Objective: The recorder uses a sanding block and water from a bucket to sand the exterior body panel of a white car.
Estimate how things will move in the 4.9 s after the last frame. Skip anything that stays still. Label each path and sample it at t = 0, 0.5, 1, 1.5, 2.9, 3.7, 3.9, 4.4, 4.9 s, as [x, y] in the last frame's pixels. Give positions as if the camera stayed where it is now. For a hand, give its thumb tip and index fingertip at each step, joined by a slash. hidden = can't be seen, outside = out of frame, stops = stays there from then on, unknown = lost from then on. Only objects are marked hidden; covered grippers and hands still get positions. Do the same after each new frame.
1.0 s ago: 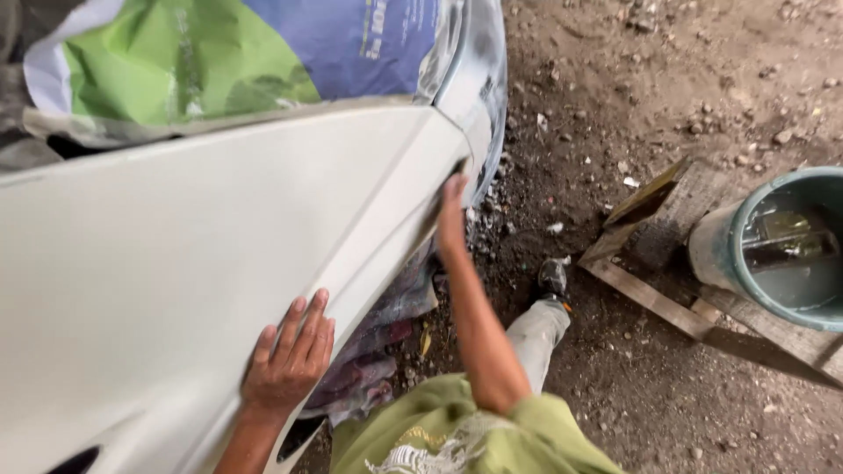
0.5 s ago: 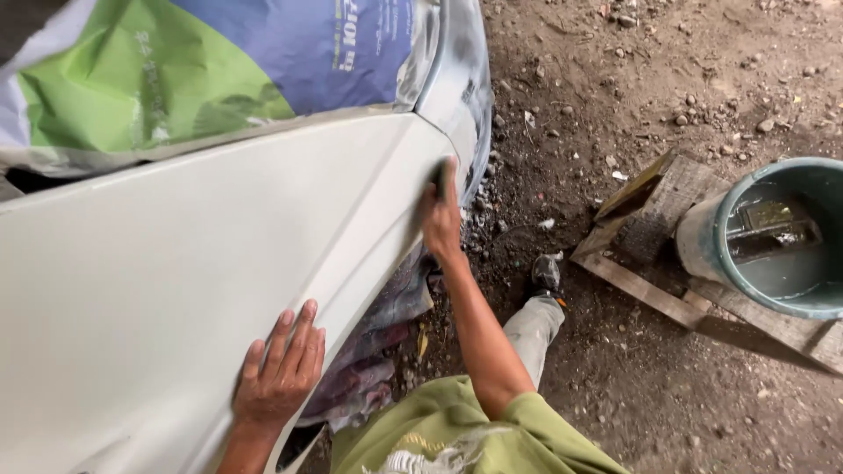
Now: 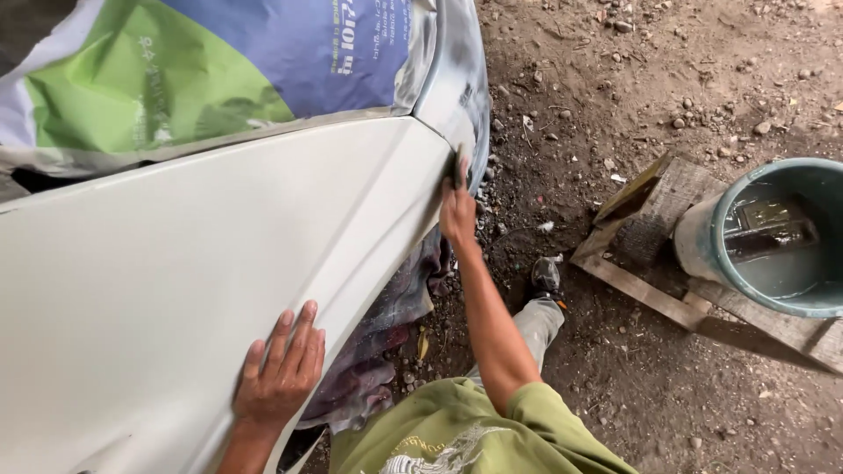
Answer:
dark sanding block with sandpaper: [458, 170] [418, 209] [452, 194] [806, 232] [553, 105] [458, 187] [456, 186] [451, 182] [449, 177]
left hand: [319, 336]/[308, 321] [322, 333]/[314, 309] [330, 340]/[319, 319] [412, 228]/[429, 186] [438, 194]/[463, 162] [342, 334]/[313, 315] [303, 350]/[266, 342] [290, 337]/[257, 327] [290, 333]/[256, 325]
right hand: [445, 185]/[438, 190] [421, 212]/[433, 193] [448, 199]/[450, 195] [763, 225]/[777, 225] [542, 102]/[548, 85] [454, 189]/[462, 169] [452, 190]/[458, 172] [447, 188]/[453, 176] [447, 172]/[452, 162]

